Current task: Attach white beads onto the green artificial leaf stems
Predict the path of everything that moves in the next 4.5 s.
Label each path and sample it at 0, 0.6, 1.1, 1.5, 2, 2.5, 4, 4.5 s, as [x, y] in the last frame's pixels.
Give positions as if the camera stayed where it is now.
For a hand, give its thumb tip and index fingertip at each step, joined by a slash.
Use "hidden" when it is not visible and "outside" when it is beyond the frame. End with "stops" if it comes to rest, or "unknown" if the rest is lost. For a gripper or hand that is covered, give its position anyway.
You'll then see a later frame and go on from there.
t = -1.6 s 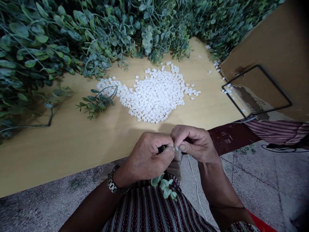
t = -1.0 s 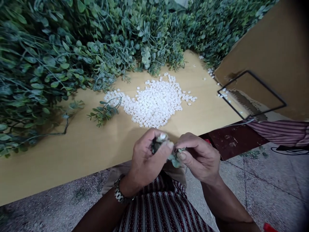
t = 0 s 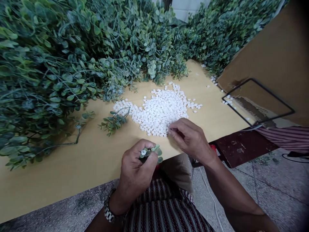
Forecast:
green leaf sprig: [151, 153] [154, 153] [159, 153] [160, 154] [170, 159] [170, 160] [182, 186] hidden
small white bead: [143, 152] [146, 153] [151, 152] [153, 155] [161, 158] [163, 158] hidden hidden
small white bead: hidden hidden [176, 132] [182, 139] [187, 158] [185, 160] hidden hidden
left hand: [154, 152]/[156, 157] [159, 151]/[159, 156] [164, 150]/[167, 154] [169, 152]/[173, 154] [177, 157]/[183, 165] [176, 158]/[183, 165] [180, 183]/[180, 190] [189, 214]/[193, 195]
right hand: [174, 131]/[169, 130] [180, 134]/[175, 134] [181, 134]/[177, 135] [184, 139]/[185, 140] [187, 159]/[187, 158] [186, 161]/[186, 161] [196, 146]/[192, 143] [138, 117]/[131, 110]

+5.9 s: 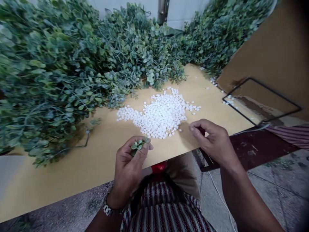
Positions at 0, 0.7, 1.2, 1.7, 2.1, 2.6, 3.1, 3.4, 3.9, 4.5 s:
green leaf sprig: [140, 146] [156, 149] [166, 156] [166, 157] [166, 159] [167, 157] [167, 156] [168, 155] [160, 150] [164, 153]
small white bead: hidden [184, 139] [180, 153] [178, 155] [175, 156] [172, 155] [173, 153] [173, 152] [173, 150] [174, 153]
left hand: [148, 143]/[148, 144] [163, 148]/[164, 149] [175, 155]/[178, 157] [173, 156]/[177, 160] [171, 156]/[174, 162] [168, 155]/[172, 160] [177, 161]/[173, 143] [175, 161]/[173, 158] [163, 149]/[165, 154] [167, 153]/[168, 156]
right hand: [190, 131]/[188, 133] [184, 138]/[186, 139] [180, 149]/[180, 152] [180, 152]/[179, 155] [175, 153]/[175, 155] [172, 152]/[173, 155] [173, 157]/[168, 152] [175, 153]/[175, 158] [182, 134]/[178, 135] [174, 150]/[174, 151]

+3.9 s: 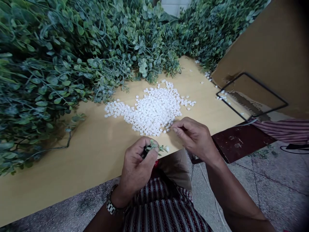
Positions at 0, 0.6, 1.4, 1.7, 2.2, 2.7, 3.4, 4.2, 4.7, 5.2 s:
green leaf sprig: [154, 148] [156, 151] [155, 155] [156, 156] [157, 156] [158, 156] [157, 155] [156, 154] [158, 156] [157, 157]
small white bead: [167, 149] [168, 152] [167, 156] [167, 160] [167, 162] [167, 161] [164, 165] [165, 165] [168, 167] [167, 167]
left hand: [157, 148]/[158, 153] [161, 152]/[162, 156] [159, 156]/[161, 161] [158, 158]/[162, 164] [158, 158]/[163, 164] [159, 157]/[164, 163] [161, 156]/[163, 164] stops
right hand: [176, 131]/[172, 132] [169, 149]/[168, 150] [167, 154]/[166, 156] [167, 157]/[166, 160] [170, 156]/[167, 158] [170, 157]/[166, 159] [165, 158]/[166, 158] stops

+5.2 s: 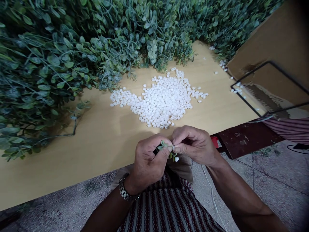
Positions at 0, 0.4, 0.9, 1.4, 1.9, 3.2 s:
green leaf sprig: [166, 149] [169, 144] [167, 150] [163, 144] [168, 146] [176, 150]
small white bead: [177, 159] [180, 153] [178, 149] [176, 144] [180, 148] [183, 154]
small white bead: [174, 148] [173, 146] [172, 144] [172, 142] [177, 145] hidden
small white bead: hidden hidden hidden [175, 117] [186, 124] [187, 147]
left hand: [171, 146]/[173, 154] [174, 144]/[172, 152] [172, 147]/[171, 153] [165, 142]/[165, 144] [171, 144]/[173, 149] [179, 147]/[186, 154]
right hand: [172, 150]/[175, 148] [177, 145]/[174, 139] [181, 146]/[180, 149] [180, 118]/[177, 120] [186, 125]/[187, 125] [189, 148]/[189, 149]

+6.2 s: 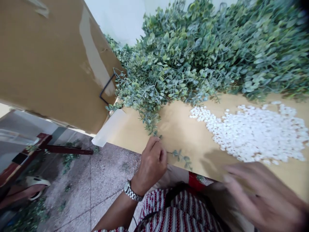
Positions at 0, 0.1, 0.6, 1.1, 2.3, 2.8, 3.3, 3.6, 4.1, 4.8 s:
green leaf sprig: [174, 153] [179, 144] [172, 141] [205, 146] [245, 149] [251, 166] [254, 173] [253, 176] [252, 177] [250, 179]
dark green sprig with looped stem: [152, 122] [153, 124] [149, 132] [148, 125] stops
small white bead: hidden hidden hidden hidden [262, 160] [283, 175] [295, 191] [295, 194] [289, 192] [287, 191]
left hand: [162, 149]/[166, 156] [168, 152]/[173, 154] [142, 142]/[150, 134] [162, 150]/[163, 136] [245, 152]/[240, 153] [265, 174]/[267, 178] [270, 184]/[276, 191] [271, 188]/[277, 194] [270, 187]/[278, 195] [269, 189]/[278, 198]

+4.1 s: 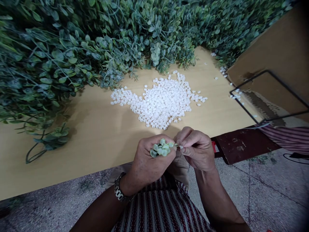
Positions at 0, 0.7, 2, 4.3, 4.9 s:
green leaf sprig: [162, 149] [161, 151] [162, 150] [154, 135] [162, 139]
left hand: [174, 148]/[177, 153] [173, 151]/[177, 156] [177, 148]/[174, 157] [163, 138]/[160, 133] [173, 134]/[172, 135]
right hand: [181, 151]/[184, 148] [180, 152]/[184, 148] [177, 152]/[180, 146] [187, 125]/[184, 130] [187, 127]/[185, 131]

